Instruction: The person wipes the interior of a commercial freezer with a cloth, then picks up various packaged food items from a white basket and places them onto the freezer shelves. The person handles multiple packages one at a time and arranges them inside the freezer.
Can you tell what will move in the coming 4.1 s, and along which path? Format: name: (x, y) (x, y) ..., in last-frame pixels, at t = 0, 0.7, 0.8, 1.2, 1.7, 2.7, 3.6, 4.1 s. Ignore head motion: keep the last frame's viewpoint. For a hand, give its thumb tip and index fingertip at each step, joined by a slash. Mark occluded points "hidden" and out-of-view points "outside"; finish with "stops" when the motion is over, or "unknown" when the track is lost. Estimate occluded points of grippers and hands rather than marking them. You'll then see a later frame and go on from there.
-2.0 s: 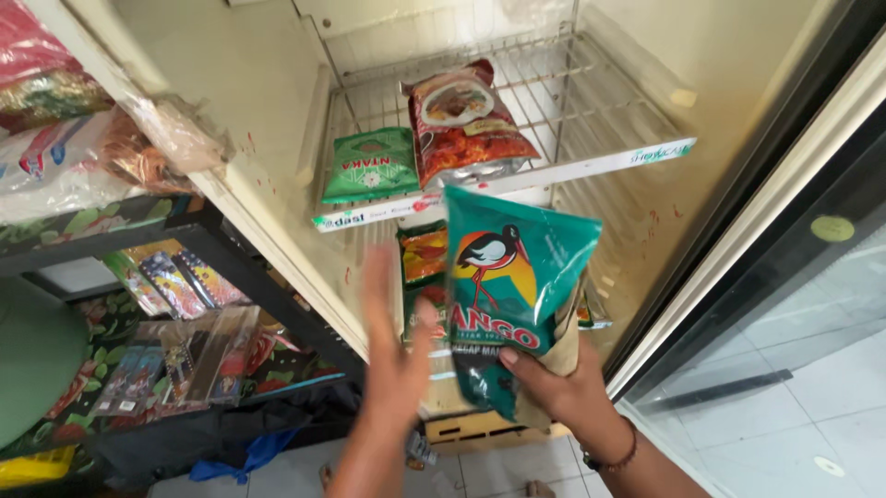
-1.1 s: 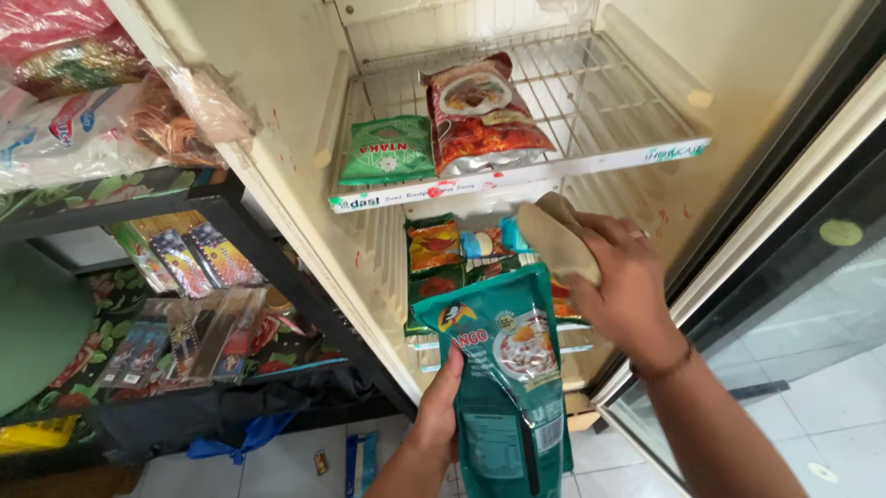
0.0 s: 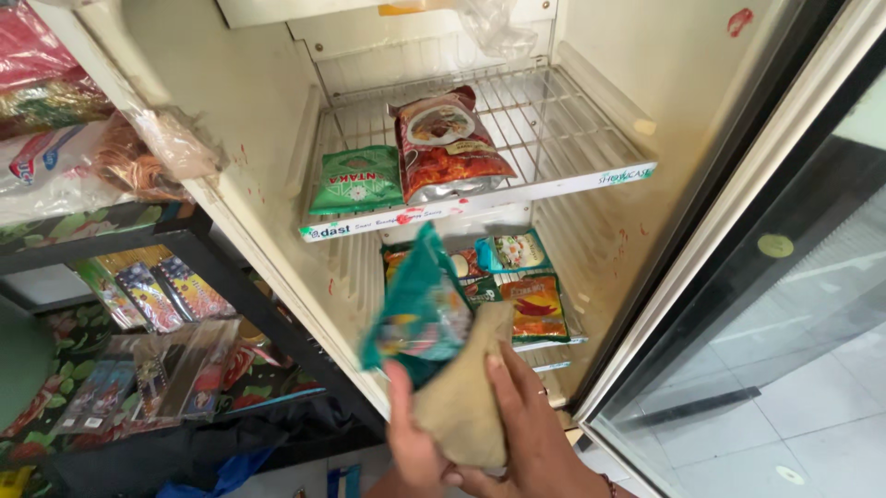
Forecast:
teal Bango soy sauce pouch: (418, 315) (530, 312) (520, 295) (530, 158) (550, 145) (541, 136) (546, 130) (523, 145)
beige cloth: (464, 394) (598, 306) (632, 291) (620, 260) (630, 230) (626, 258) (644, 274) (506, 328)
left hand: (385, 366)/(469, 345) (505, 303)/(531, 297) (505, 290)/(520, 277) (509, 118)/(539, 129) (555, 154)/(548, 101) (590, 177)/(583, 136) (589, 169)/(580, 120) (482, 443)/(473, 424)
right hand: (464, 476)/(494, 361) (584, 335)/(580, 305) (625, 306)/(645, 275) (619, 275)/(649, 200) (632, 225)/(644, 184) (617, 262)/(627, 215) (667, 253)/(657, 221) (546, 270)/(498, 277)

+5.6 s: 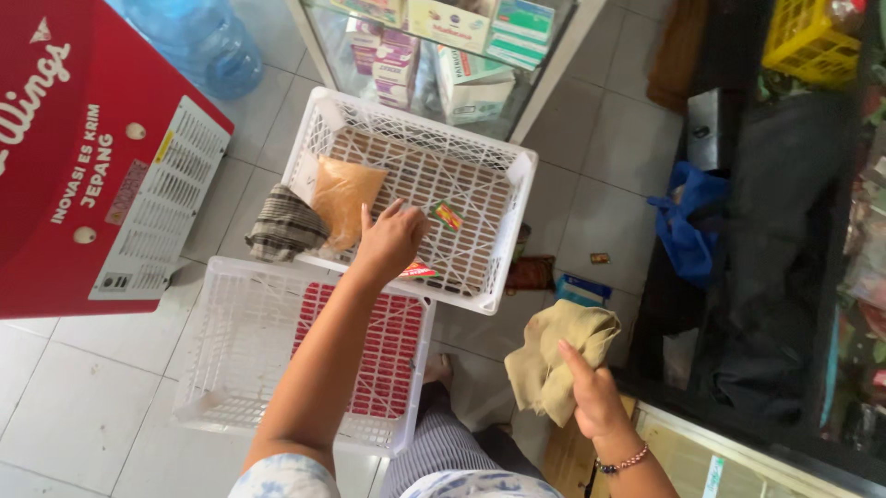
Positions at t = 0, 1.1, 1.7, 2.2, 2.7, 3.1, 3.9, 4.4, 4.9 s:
beige cloth: (556, 357) (752, 400) outside outside outside outside outside outside outside
red Korean BBQ sauce pouch: (415, 268) (670, 333) (771, 479) outside outside outside outside outside outside
left hand: (419, 240)/(421, 229) (666, 376)/(679, 353) outside/(865, 460) outside outside outside outside outside outside
right hand: (562, 346)/(552, 334) (711, 409)/(802, 377) outside/(771, 482) outside outside outside outside outside outside

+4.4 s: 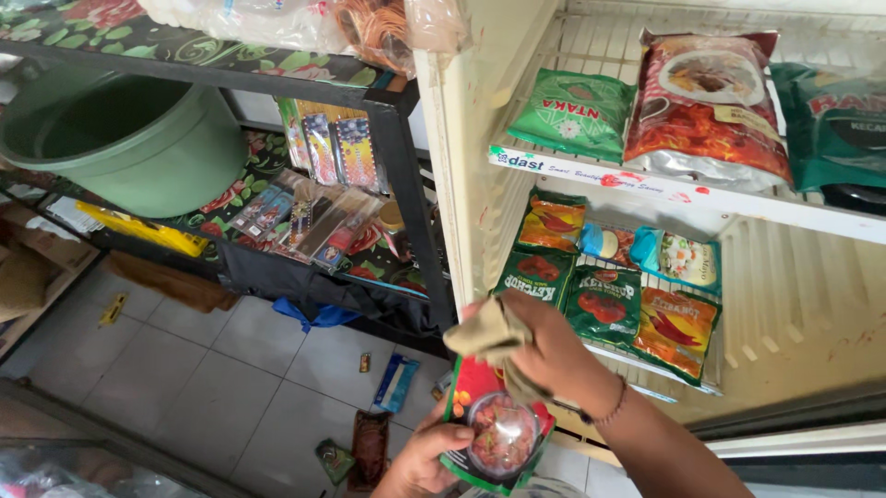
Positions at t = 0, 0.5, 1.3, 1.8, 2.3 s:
beige cloth: (491, 339) (443, 400) (548, 353) (553, 334) (570, 376)
red Korean BBQ sauce pouch: (496, 415) (435, 308) (425, 315) (490, 327) (505, 319)
left hand: (460, 453)/(470, 406) (424, 343)/(452, 314) (408, 362)/(450, 322) (492, 367)/(503, 330) (494, 351)/(505, 328)
right hand: (503, 337)/(480, 311) (464, 435)/(422, 401) (566, 349)/(556, 318) (546, 347)/(567, 308) (582, 381)/(590, 318)

